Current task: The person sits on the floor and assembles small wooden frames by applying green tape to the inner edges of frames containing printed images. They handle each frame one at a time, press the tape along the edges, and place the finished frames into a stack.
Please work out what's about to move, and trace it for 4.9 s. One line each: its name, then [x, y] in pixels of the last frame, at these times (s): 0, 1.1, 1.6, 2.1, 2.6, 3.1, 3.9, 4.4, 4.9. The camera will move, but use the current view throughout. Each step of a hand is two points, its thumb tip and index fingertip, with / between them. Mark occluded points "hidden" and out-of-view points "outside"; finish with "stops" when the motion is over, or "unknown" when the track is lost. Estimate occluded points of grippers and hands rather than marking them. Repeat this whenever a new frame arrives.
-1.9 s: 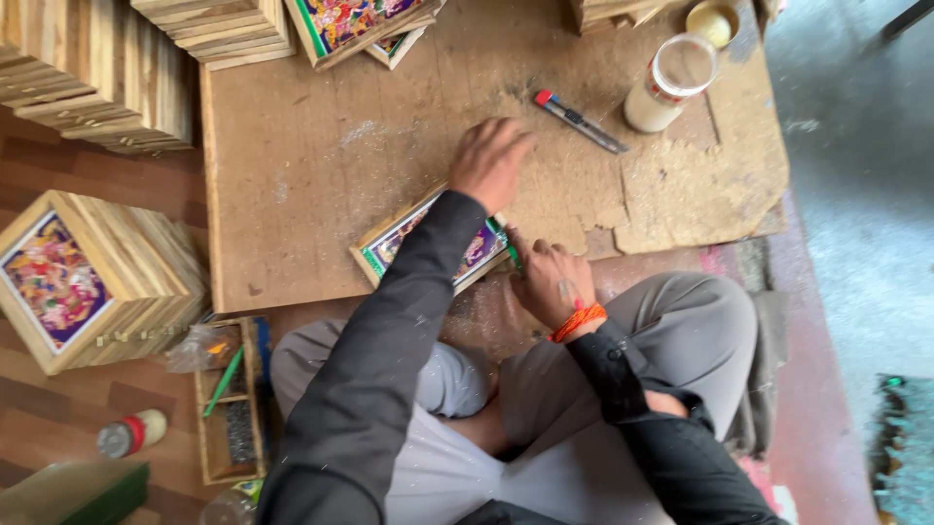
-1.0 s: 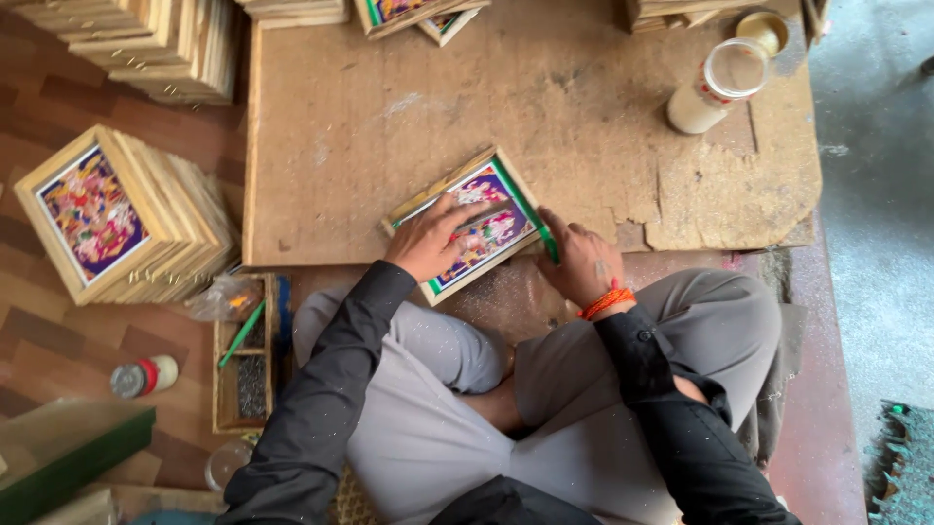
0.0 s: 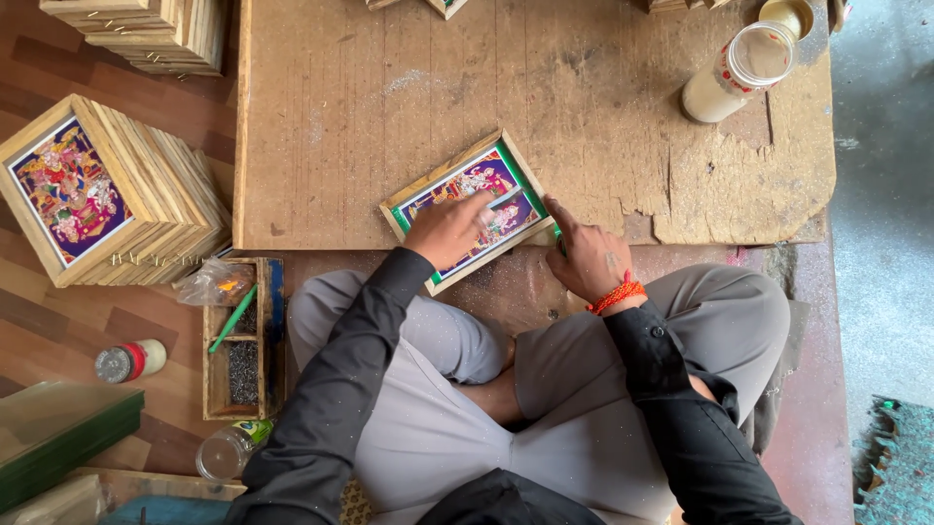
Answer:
wooden frame with purple picture: [467, 210] [467, 209] outside outside stops
wooden frame with purple picture: [69, 191] [69, 191] [69, 191] [64, 195] [105, 182] [476, 193] stops
utility knife with red cap: [493, 203] [390, 151] stops
green tape roll: [560, 239] [580, 225] [616, 192] [588, 204] [581, 209] [607, 196] [571, 233] [563, 228] [556, 224]
left hand: [491, 211]/[493, 188] [505, 261]/[510, 231] [437, 69]/[456, 5] [174, 171]/[109, 140] [183, 199]/[151, 182] [463, 260]/[473, 241] [510, 143]/[501, 143] [513, 148]/[508, 146] [508, 133]/[494, 117]
right hand: [558, 252]/[550, 192] [563, 226]/[593, 168] [600, 187]/[655, 139] [570, 201]/[612, 148] [568, 207]/[602, 154] [604, 192]/[617, 168] [559, 230]/[562, 220] [562, 238]/[550, 207] [560, 229]/[559, 200]

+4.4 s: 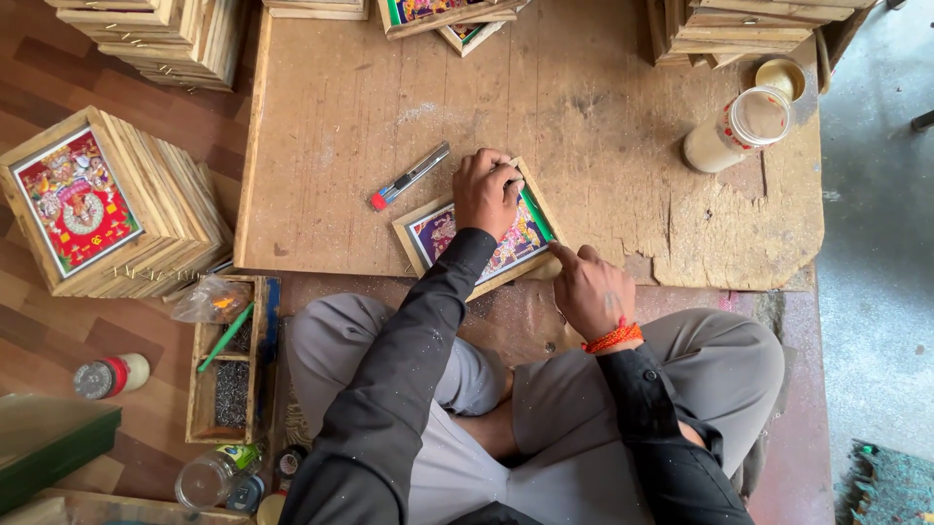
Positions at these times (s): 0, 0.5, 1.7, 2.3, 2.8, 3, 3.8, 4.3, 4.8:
utility knife with red cap: [410, 175] [410, 175] [410, 175] [432, 192] [489, 221] [493, 218] [504, 220] [470, 203] [387, 198]
left hand: [519, 182]/[514, 180] [514, 167]/[502, 151] [492, 194]/[509, 170] [420, 181]/[423, 161] [469, 218]/[469, 193] [484, 221]/[491, 195] [499, 210]/[481, 199] [456, 188]/[445, 188] [482, 219]/[506, 210]
right hand: [564, 273]/[553, 242] [561, 263]/[561, 235] [555, 263]/[554, 230] [551, 263]/[552, 224] stops

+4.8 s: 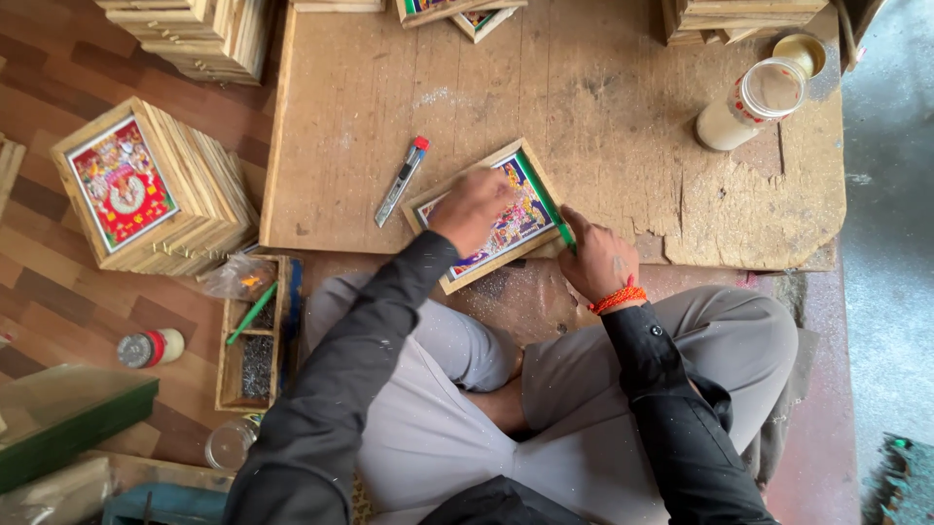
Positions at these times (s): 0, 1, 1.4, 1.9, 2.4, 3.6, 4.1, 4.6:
wooden frame with purple picture: [486, 216] [507, 65] [497, 145] [492, 210] stops
green tape roll: [569, 239] [655, 193] [658, 193] [620, 201] [580, 221] [584, 252] [578, 245] [572, 238]
left hand: [495, 203]/[519, 193] [458, 106]/[462, 87] [458, 190]/[461, 178] [429, 232]/[415, 212] [548, 214]/[551, 213] [534, 157]/[526, 155] [534, 157]/[526, 159] [525, 169]/[536, 167]
right hand: [573, 252]/[564, 204] [656, 183]/[706, 149] [658, 185]/[711, 154] [619, 192]/[657, 157] [565, 223]/[583, 175] [576, 250]/[575, 237] [576, 253]/[566, 226] [575, 246]/[570, 219]

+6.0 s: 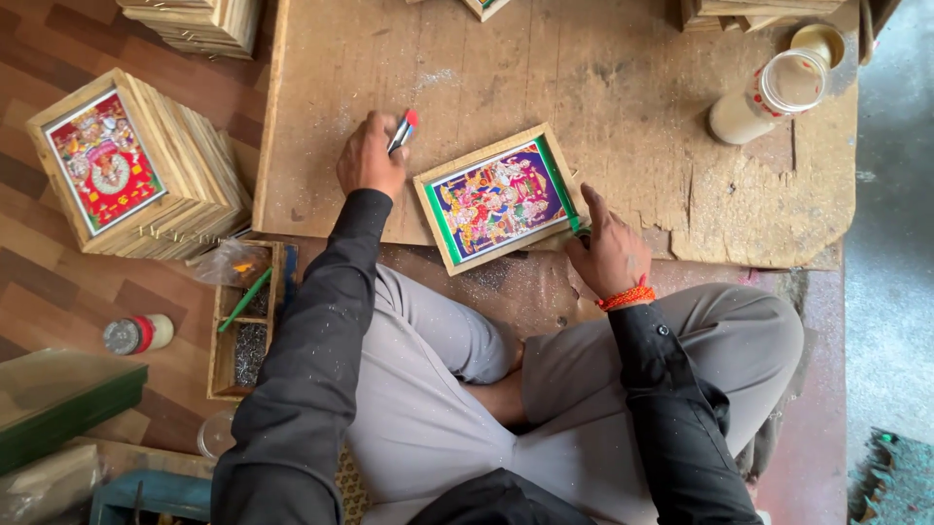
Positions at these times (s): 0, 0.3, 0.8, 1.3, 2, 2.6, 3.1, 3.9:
wooden frame with purple picture: [496, 198] [496, 198] [496, 198] [496, 198] [500, 177] outside stops
wooden frame with red picture: [104, 160] [104, 160] [104, 160] [104, 160] [104, 160] [104, 160] [149, 130] [532, 144]
utility knife with red cap: [397, 139] [501, 156] [550, 190] [474, 142] [347, 181] stops
green tape roll: [582, 233] [583, 234] [583, 236] [580, 237] [609, 216] [594, 218] [591, 217] [658, 188]
left hand: [403, 147]/[386, 118] [507, 148]/[490, 136] [558, 180]/[532, 157] [481, 124]/[475, 110] [499, 235]/[506, 219] [369, 113]/[342, 69] [237, 152]/[207, 135] [454, 176]/[454, 163]
right hand: [574, 244]/[588, 185] [575, 242]/[583, 190] [574, 242]/[578, 193] [583, 247]/[578, 193] [602, 209]/[643, 157] [585, 216]/[621, 163] [582, 214]/[614, 160] [667, 179]/[730, 156]

